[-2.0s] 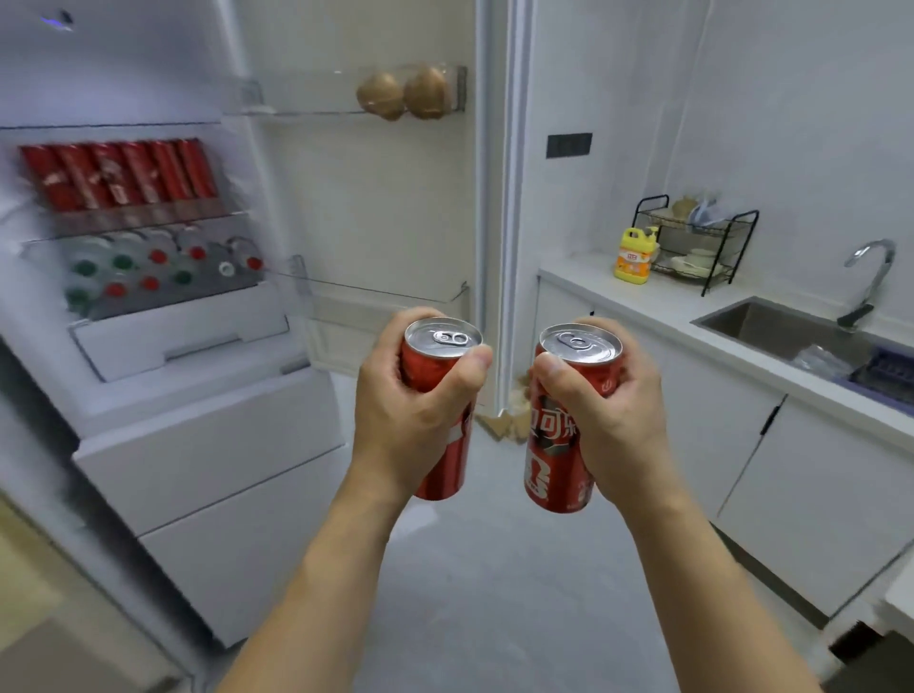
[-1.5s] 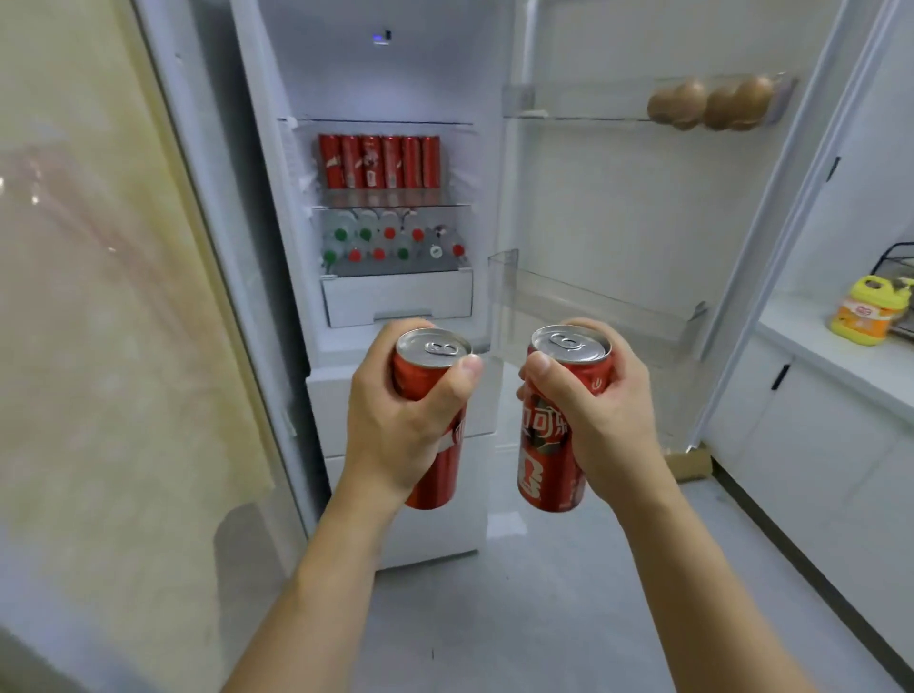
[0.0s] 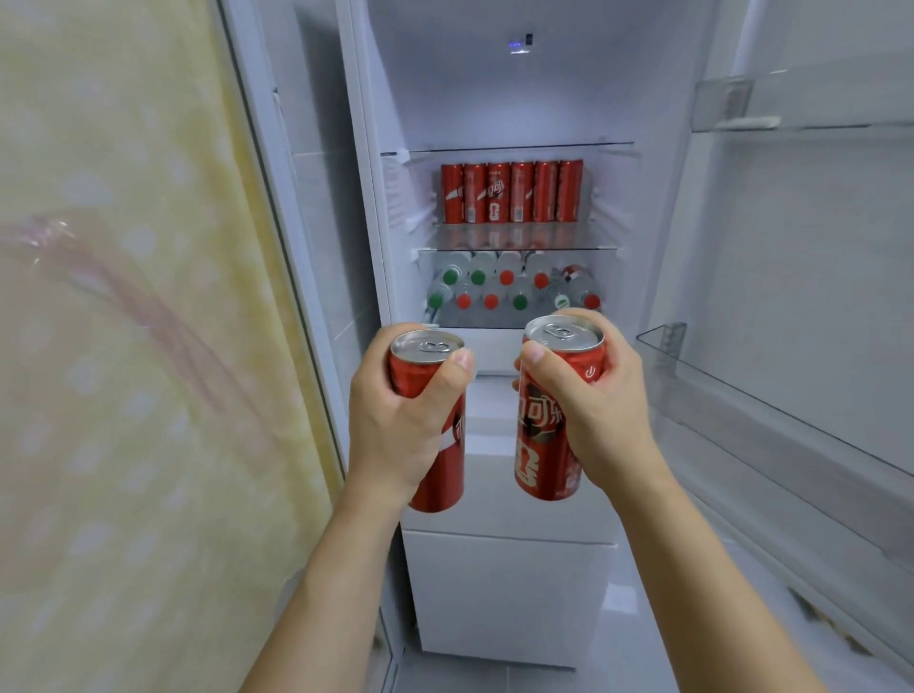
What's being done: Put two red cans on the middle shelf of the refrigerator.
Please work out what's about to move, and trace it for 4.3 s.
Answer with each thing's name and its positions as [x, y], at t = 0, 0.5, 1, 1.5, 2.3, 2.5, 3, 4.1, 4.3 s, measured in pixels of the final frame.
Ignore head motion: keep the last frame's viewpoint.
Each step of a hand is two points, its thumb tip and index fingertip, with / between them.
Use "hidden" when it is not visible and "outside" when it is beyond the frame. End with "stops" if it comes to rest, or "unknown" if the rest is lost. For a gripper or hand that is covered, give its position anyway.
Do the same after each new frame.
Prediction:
red cola can: [431, 421] [486, 364] [477, 305] [460, 252] [455, 205] [452, 205] [448, 206] [450, 199] [452, 198]
red cola can: [554, 409] [589, 350] [554, 291] [534, 234] [503, 202] [496, 200] [489, 201] [478, 195] [476, 195]
left hand: [466, 348]/[445, 343] [519, 305]/[497, 303] [502, 258]/[485, 257] [473, 211]/[463, 213] [469, 167]/[457, 166] [465, 167]/[453, 166] [461, 168]/[447, 171] stops
right hand: [524, 350]/[538, 328] [562, 306]/[570, 292] [534, 259]/[542, 251] [520, 206]/[531, 201] [493, 166]/[508, 165] [485, 167]/[499, 164] [473, 169]/[490, 166] [471, 162]/[480, 170] [470, 163]/[479, 169]

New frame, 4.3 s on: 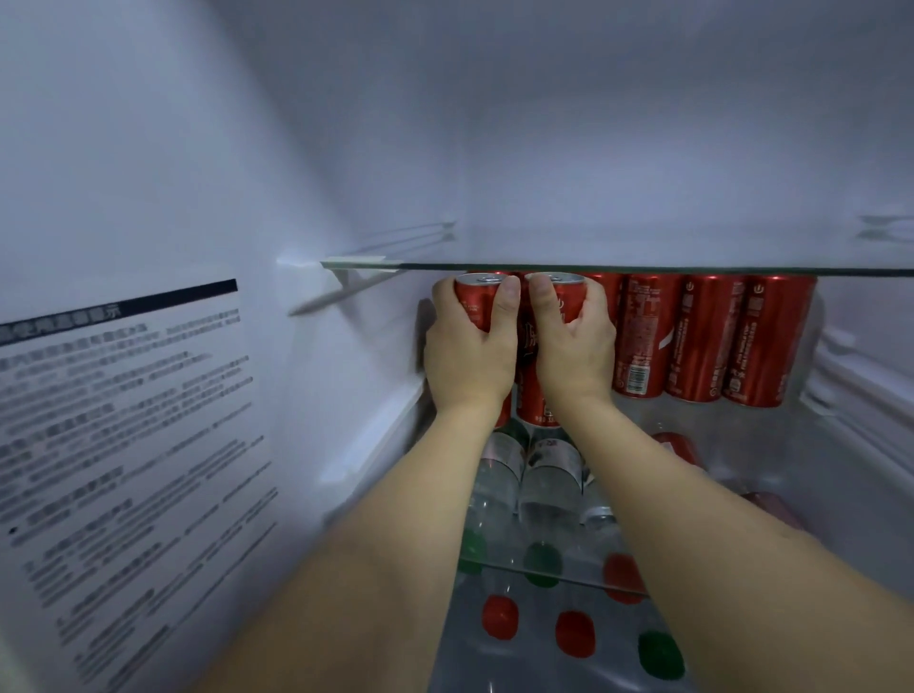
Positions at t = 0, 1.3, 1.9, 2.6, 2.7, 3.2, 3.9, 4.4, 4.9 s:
left hand: [509, 278]/[469, 280] [494, 313]/[455, 276] [495, 312]/[453, 277] [509, 346]/[460, 294] [524, 356]/[474, 295] [569, 616]/[521, 474] outside/[458, 561] outside unknown
right hand: [537, 274]/[555, 283] [544, 280]/[567, 266] [537, 282]/[567, 264] [588, 344]/[592, 379] [593, 379]/[600, 390] [693, 657]/[720, 513] outside/[619, 597] outside unknown

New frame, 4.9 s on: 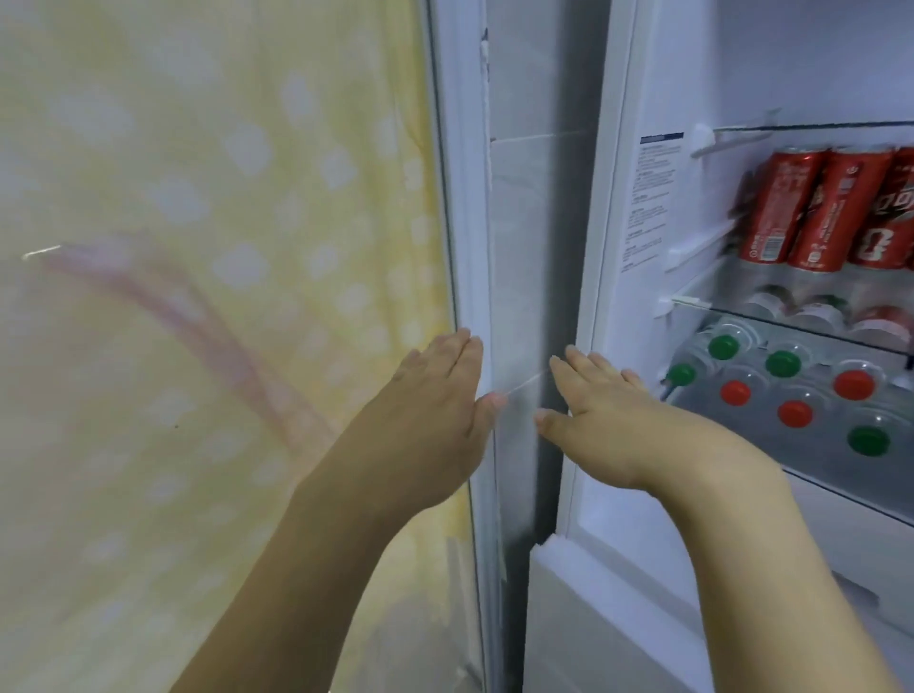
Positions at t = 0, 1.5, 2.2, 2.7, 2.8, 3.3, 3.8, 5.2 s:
right hand: [539, 399]/[549, 344] outside unknown

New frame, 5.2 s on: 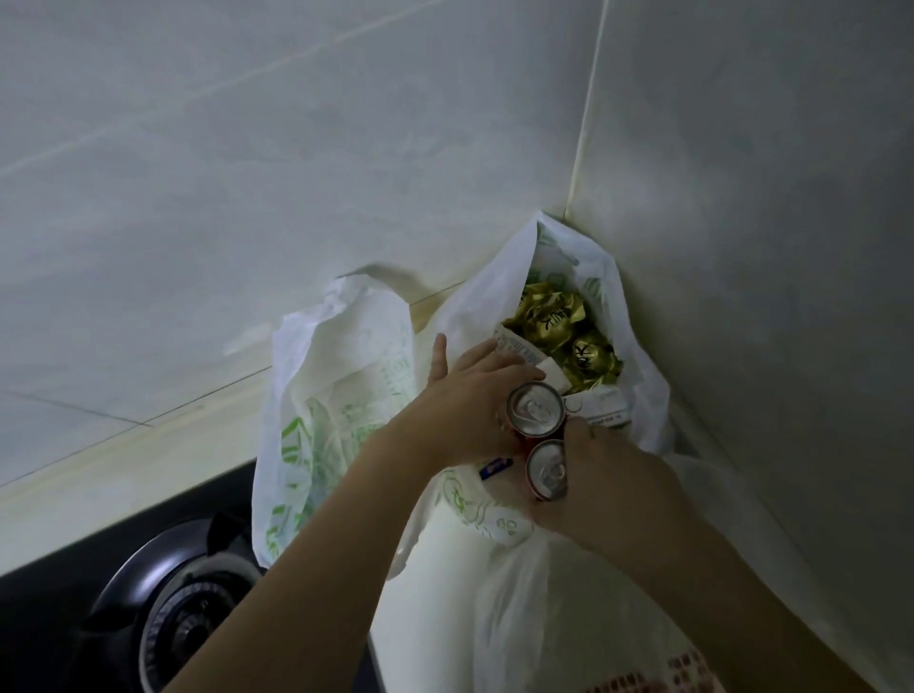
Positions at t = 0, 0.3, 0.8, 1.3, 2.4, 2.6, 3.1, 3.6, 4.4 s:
red cola can: [534, 416] [532, 415] [410, 485] hidden hidden hidden hidden hidden hidden
red cola can: [548, 470] [560, 461] [626, 563] hidden hidden hidden hidden hidden hidden
left hand: [533, 444]/[546, 366] [536, 445]/[540, 376] [445, 472]/[383, 339] unknown
right hand: [513, 485]/[554, 433] [528, 478]/[568, 439] [566, 577]/[629, 485] unknown

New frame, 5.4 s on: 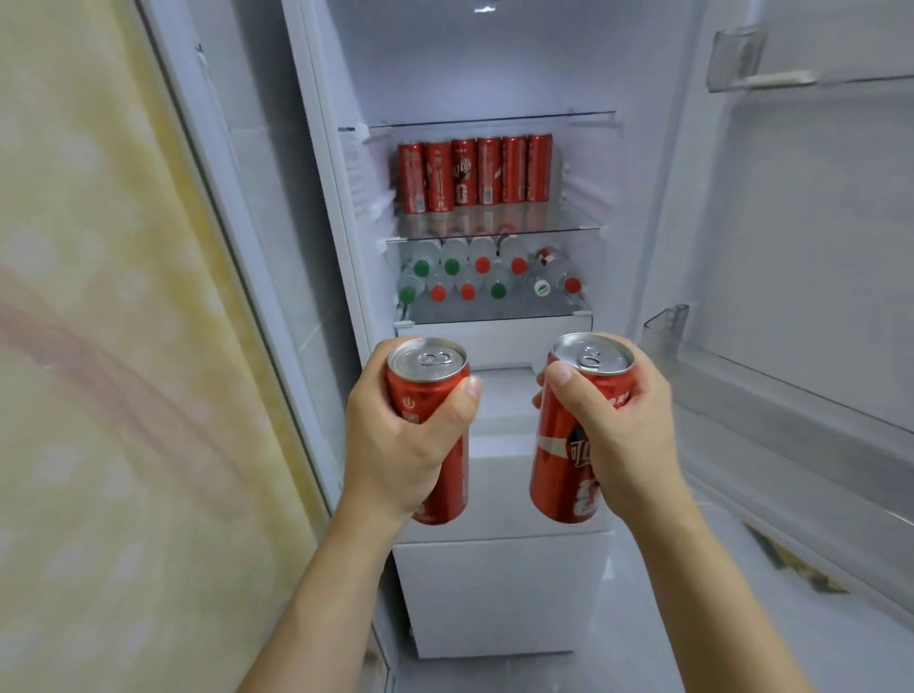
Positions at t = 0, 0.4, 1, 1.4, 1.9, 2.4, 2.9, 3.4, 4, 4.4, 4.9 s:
red cola can: [433, 432] [460, 332] [439, 225] [458, 163] [461, 176] [461, 176] [470, 172] stops
red cola can: [577, 429] [557, 307] [499, 211] [519, 177] [508, 171] [504, 168] [507, 165] [500, 166] [493, 168] stops
left hand: [474, 378]/[443, 353] [485, 301]/[460, 287] [464, 208]/[448, 201] [476, 139]/[457, 130] [479, 147]/[459, 140] [473, 150]/[451, 145] [479, 160]/[448, 143] [480, 171]/[445, 144] [471, 185]/[454, 152] stops
right hand: [552, 373]/[561, 347] [534, 286]/[540, 273] [497, 204]/[510, 198] [517, 147]/[527, 147] [498, 140]/[510, 143] [489, 138]/[504, 148] [499, 143]/[512, 145] [497, 157]/[514, 149] [495, 163]/[505, 150] [496, 166]/[505, 149] [496, 168]/[496, 160]

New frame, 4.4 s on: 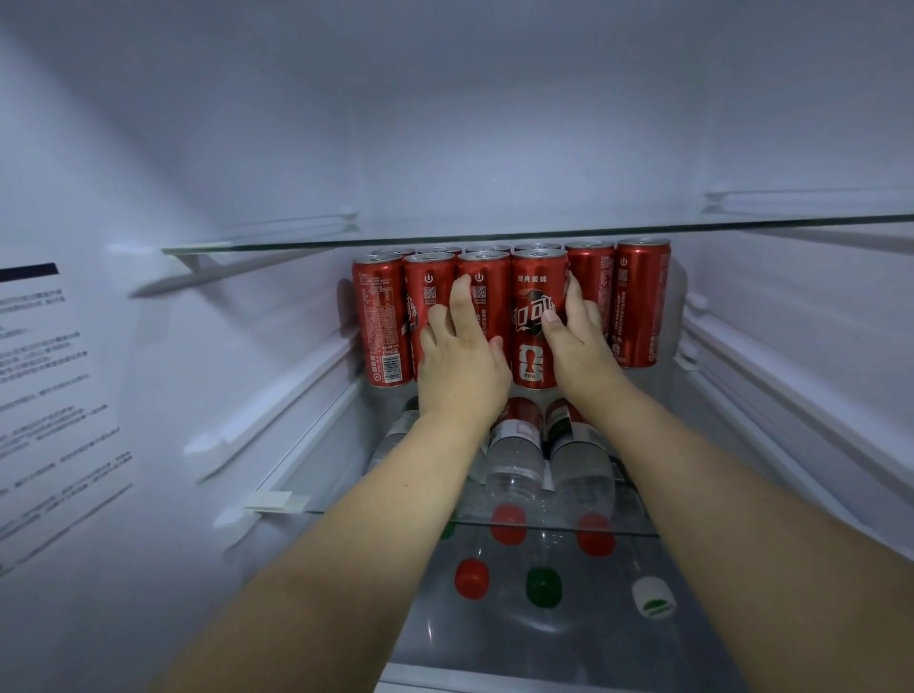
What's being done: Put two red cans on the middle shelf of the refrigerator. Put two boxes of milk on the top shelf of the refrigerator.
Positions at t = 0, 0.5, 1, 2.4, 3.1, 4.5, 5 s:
left hand: [495, 339]/[462, 276] [495, 334]/[460, 273] [492, 338]/[460, 276] [296, 667]/[263, 525] unknown
right hand: [548, 304]/[569, 267] [548, 306]/[549, 286] [551, 321]/[587, 298] [396, 692]/[434, 530] outside unknown

